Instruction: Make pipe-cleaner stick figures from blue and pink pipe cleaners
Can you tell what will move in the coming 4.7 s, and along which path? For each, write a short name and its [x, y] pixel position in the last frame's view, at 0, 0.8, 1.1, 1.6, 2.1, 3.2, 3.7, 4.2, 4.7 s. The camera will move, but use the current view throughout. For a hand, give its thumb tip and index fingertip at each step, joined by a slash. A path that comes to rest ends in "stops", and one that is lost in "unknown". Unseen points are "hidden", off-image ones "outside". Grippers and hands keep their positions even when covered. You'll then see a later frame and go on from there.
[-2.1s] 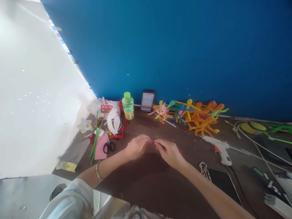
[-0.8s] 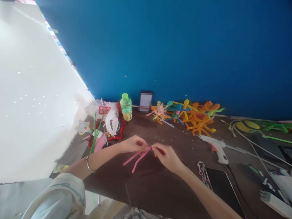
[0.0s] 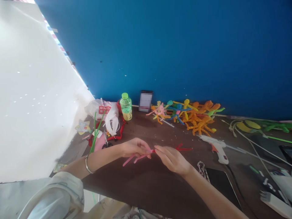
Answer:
twisted pink and red pipe cleaners: [153, 151] [151, 153] [149, 149] [151, 144] [148, 144] [147, 143] [148, 142] [147, 142] [146, 139]
left hand: [151, 153]/[151, 154] [146, 155]/[144, 156] [144, 147]/[146, 147] [144, 146]/[150, 142] [147, 149]/[148, 140] [146, 143]/[147, 143] [147, 141]/[149, 143] [144, 139]/[145, 140] [143, 138]/[144, 139]
right hand: [161, 155]/[154, 152] [152, 152]/[153, 155] [152, 149]/[152, 153] [153, 145]/[152, 147] [149, 146]/[148, 144] [148, 145]/[148, 143] [150, 141]/[149, 143] [151, 141]/[151, 144] [150, 140]/[148, 142]

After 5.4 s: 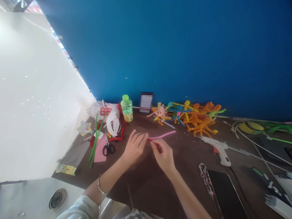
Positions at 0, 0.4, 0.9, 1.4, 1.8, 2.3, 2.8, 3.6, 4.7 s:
twisted pink and red pipe cleaners: [149, 139] [149, 140] [150, 137] [149, 140] [150, 143] [151, 147] stops
left hand: [143, 143]/[150, 135] [142, 144]/[147, 134] [148, 143]/[147, 132] [149, 146]/[147, 133] [148, 147]/[149, 139] [148, 148]/[150, 144] [154, 153]/[155, 144] [150, 152]/[153, 143] [147, 146]/[150, 150]
right hand: [153, 143]/[150, 143] [152, 144]/[149, 136] [153, 140]/[149, 137] [154, 139]/[148, 141] [157, 141]/[156, 142] [153, 146]/[152, 146] [153, 145]/[154, 149] [154, 145]/[156, 149] [154, 149]/[154, 152]

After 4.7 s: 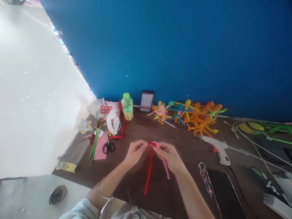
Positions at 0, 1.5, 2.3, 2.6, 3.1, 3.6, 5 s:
twisted pink and red pipe cleaners: [152, 145] [150, 147] [150, 148] [148, 150] [144, 142] [147, 139] [146, 145]
left hand: [147, 144]/[150, 148] [152, 152]/[152, 146] [149, 146]/[149, 147] [148, 149]/[148, 148] [142, 139]/[139, 136] [145, 140]/[143, 136] [151, 152]/[147, 140]
right hand: [154, 148]/[154, 151] [156, 150]/[151, 147] [156, 150]/[149, 149] [153, 149]/[148, 148] [152, 152]/[148, 150] [152, 144]/[151, 141] [147, 141]/[147, 144]

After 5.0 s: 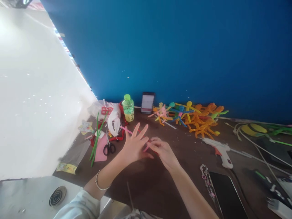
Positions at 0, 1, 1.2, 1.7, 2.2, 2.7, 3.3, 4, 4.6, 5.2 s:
twisted pink and red pipe cleaners: [147, 147] [146, 143] [147, 143] [153, 141] [155, 142] [150, 141] [147, 142] [147, 139] [144, 140] [140, 135]
left hand: [152, 154]/[148, 142] [146, 142]/[145, 141] [145, 142]/[143, 143] [154, 145]/[155, 139] [153, 145]/[155, 147] [150, 138]/[148, 145] [146, 139]/[145, 146] [146, 141]/[147, 145] [144, 137]/[144, 143] unknown
right hand: [148, 143]/[148, 146] [151, 141]/[149, 143] [150, 140]/[149, 143] [161, 138]/[158, 137] [160, 138]/[158, 138] [157, 134]/[155, 134] [149, 139]/[151, 134] [150, 138]/[150, 135] [147, 137]/[147, 134] [117, 141]/[114, 142]

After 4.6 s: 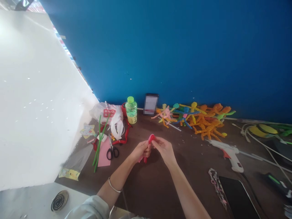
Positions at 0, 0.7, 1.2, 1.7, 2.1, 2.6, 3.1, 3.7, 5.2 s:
twisted pink and red pipe cleaners: [149, 144] [144, 139] [141, 135] [140, 136] [145, 137] [148, 138] [150, 139] [149, 142] [153, 142]
green pipe cleaner: [100, 141] [100, 141] [98, 141] [140, 106] [167, 149] [174, 159] [174, 159] [174, 162] [176, 167]
right hand: [152, 141]/[152, 137] [121, 146]/[118, 147] [98, 146]/[98, 147] [138, 116]/[130, 107] [154, 139]/[150, 135] [153, 143]/[150, 140] [152, 143]/[150, 142] [151, 144]/[150, 145] [153, 144]/[153, 146]

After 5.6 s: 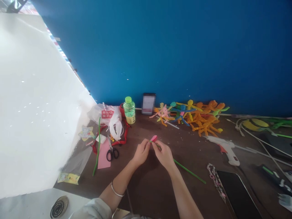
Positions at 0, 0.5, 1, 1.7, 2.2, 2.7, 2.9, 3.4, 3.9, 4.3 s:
twisted pink and red pipe cleaners: [152, 140] [150, 140] [153, 142] [153, 148] [149, 147] [152, 141] [152, 141] [151, 141] [152, 142] [150, 144]
green pipe cleaner: [177, 163] [175, 154] [179, 147] [178, 151] [177, 152] [174, 165] [161, 172] [156, 177] [161, 174] [165, 176]
left hand: [149, 142]/[151, 146] [149, 140]/[149, 145] [150, 143]/[153, 147] [154, 150]/[152, 157] [150, 146]/[149, 153] [149, 144]/[151, 149] [148, 143]/[152, 147] [148, 143]/[149, 143] [149, 142]/[148, 143] [148, 141]/[148, 144]

